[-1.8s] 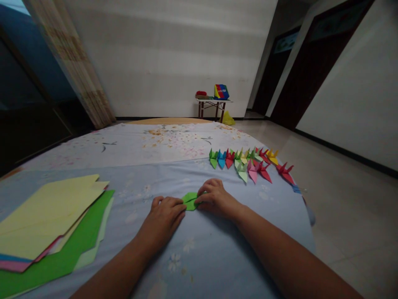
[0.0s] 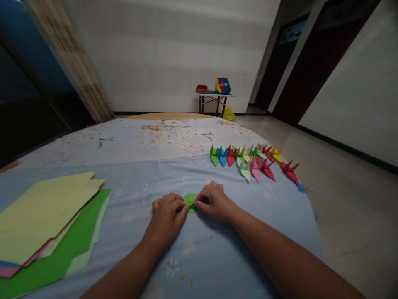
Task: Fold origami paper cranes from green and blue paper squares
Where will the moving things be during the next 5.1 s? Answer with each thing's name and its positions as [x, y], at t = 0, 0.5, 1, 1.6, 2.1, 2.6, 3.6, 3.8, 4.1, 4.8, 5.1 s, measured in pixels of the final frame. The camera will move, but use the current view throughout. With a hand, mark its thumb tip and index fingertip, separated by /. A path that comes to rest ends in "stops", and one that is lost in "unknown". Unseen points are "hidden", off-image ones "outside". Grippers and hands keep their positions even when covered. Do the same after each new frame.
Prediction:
green folded origami paper: [190, 202] [190, 201] [189, 203] [192, 203] [189, 201] [190, 202] [189, 202] [190, 202] [193, 202] [194, 210] [193, 211]
left hand: [187, 208]/[187, 212] [186, 213]/[193, 208] [180, 220]/[192, 212] [177, 223]/[191, 214] [198, 234]/[197, 215] [195, 236]/[193, 221] [197, 242]/[195, 219] [196, 242]/[195, 218] [197, 226]/[197, 219] [188, 220]/[189, 207] [190, 219]/[189, 214]
right hand: [195, 204]/[198, 206] [194, 205]/[197, 204] [194, 204]/[197, 204] [201, 202]/[203, 195] [194, 206]/[193, 199] [200, 204]/[198, 196] [200, 218]/[196, 211] [204, 215]/[202, 210] [204, 202]/[202, 189] [214, 184]/[211, 174] [203, 206]/[210, 213]

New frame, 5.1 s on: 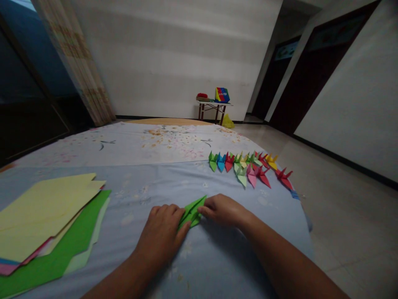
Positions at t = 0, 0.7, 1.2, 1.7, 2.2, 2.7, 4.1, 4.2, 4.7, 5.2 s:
green folded origami paper: [192, 213] [188, 216] [186, 207] [183, 206] [187, 208] stops
left hand: [188, 221]/[188, 216] [178, 215]/[187, 204] [180, 219]/[184, 216] [181, 217]/[180, 219] [184, 217]/[184, 221] [182, 225]/[189, 213] [183, 234]/[187, 217] [183, 234]/[188, 216] [182, 237]/[185, 220] [187, 237]/[187, 218]
right hand: [201, 209]/[208, 217] [190, 237]/[186, 209] [196, 211]/[189, 204] [186, 216]/[188, 214] [192, 215]/[194, 216] [190, 212]/[195, 215] [193, 220]/[190, 218] [193, 222]/[190, 219] [201, 221]/[198, 220] [201, 220]/[202, 223]

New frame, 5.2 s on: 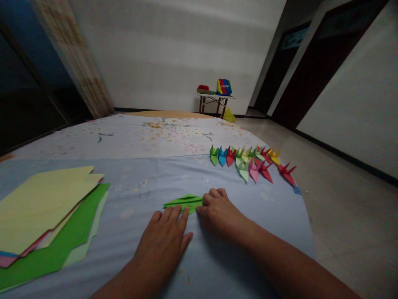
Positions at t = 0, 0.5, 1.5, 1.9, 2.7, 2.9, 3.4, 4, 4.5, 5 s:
left hand: [187, 232]/[187, 212] [186, 233]/[189, 212] [186, 234]/[186, 215] [186, 233]/[186, 214] [192, 237]/[189, 214] [191, 233]/[185, 214] [189, 226]/[185, 217] [179, 202]/[180, 198] [184, 209]/[186, 210] [185, 216]/[191, 215]
right hand: [201, 215]/[202, 217] [194, 212]/[195, 212] [194, 215]/[194, 213] [195, 217]/[196, 214] [197, 216]/[198, 215] [200, 213]/[203, 215] [199, 199]/[196, 191] [196, 208]/[195, 200] [198, 197]/[199, 199] [200, 206]/[195, 208]

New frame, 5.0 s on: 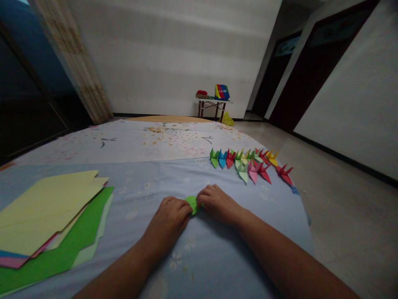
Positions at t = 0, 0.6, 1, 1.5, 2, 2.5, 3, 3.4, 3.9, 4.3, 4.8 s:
left hand: [188, 216]/[194, 216] [190, 219]/[194, 219] [190, 218]/[193, 217] [188, 214]/[189, 216] [187, 213]/[185, 215] [181, 221]/[192, 218] [184, 222]/[192, 219] [185, 222]/[192, 219] [186, 221]/[192, 220] [184, 222]/[190, 222] [182, 219]/[185, 226]
right hand: [202, 206]/[198, 208] [198, 217]/[194, 214] [197, 215]/[193, 214] [197, 211]/[197, 211] [195, 208]/[200, 210] [194, 208]/[201, 209] [195, 208]/[202, 205] [195, 207]/[203, 205] [200, 202]/[208, 199] [199, 208]/[206, 202] [202, 207]/[206, 203]

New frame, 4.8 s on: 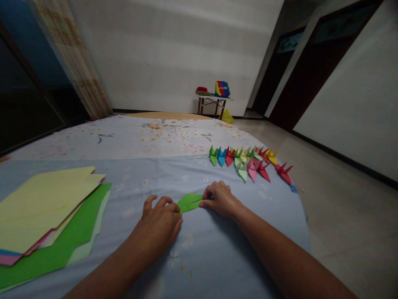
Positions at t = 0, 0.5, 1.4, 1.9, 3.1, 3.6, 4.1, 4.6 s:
left hand: [180, 217]/[183, 224] [181, 209]/[184, 201] [179, 204]/[186, 195] [183, 209]/[190, 202] [185, 204]/[187, 202] [178, 210]/[192, 206] [178, 210]/[191, 205] [175, 208]/[187, 201]
right hand: [201, 204]/[205, 201] [198, 211]/[200, 208] [196, 210]/[189, 201] [201, 203]/[190, 196] [193, 202]/[196, 203] [194, 200]/[196, 203] stops

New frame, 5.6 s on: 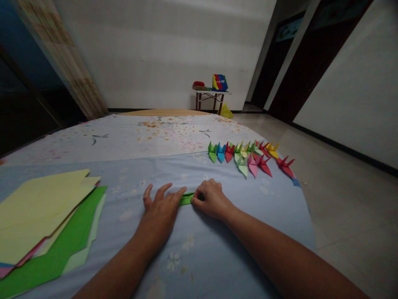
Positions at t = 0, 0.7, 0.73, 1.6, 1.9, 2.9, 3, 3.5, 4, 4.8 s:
green folded origami paper: [187, 199] [188, 198] [188, 198] [187, 198] [187, 199] [187, 193] [187, 189] [174, 189] [181, 188] [182, 199]
left hand: [175, 205]/[186, 192] [184, 215]/[191, 204] [183, 216]/[190, 204] [181, 215]/[189, 204] [175, 217]/[184, 208] [172, 198]/[173, 191] [171, 193]/[170, 188] [178, 194]/[176, 190] [185, 192]/[183, 190] [187, 203]/[186, 200]
right hand: [193, 200]/[196, 201] [192, 200]/[197, 194] [192, 200]/[197, 194] [193, 199]/[198, 190] [199, 199]/[202, 192] [192, 204]/[191, 188] [192, 198]/[193, 185] [181, 199]/[182, 184] [189, 189]/[189, 190] [187, 199]/[186, 193]

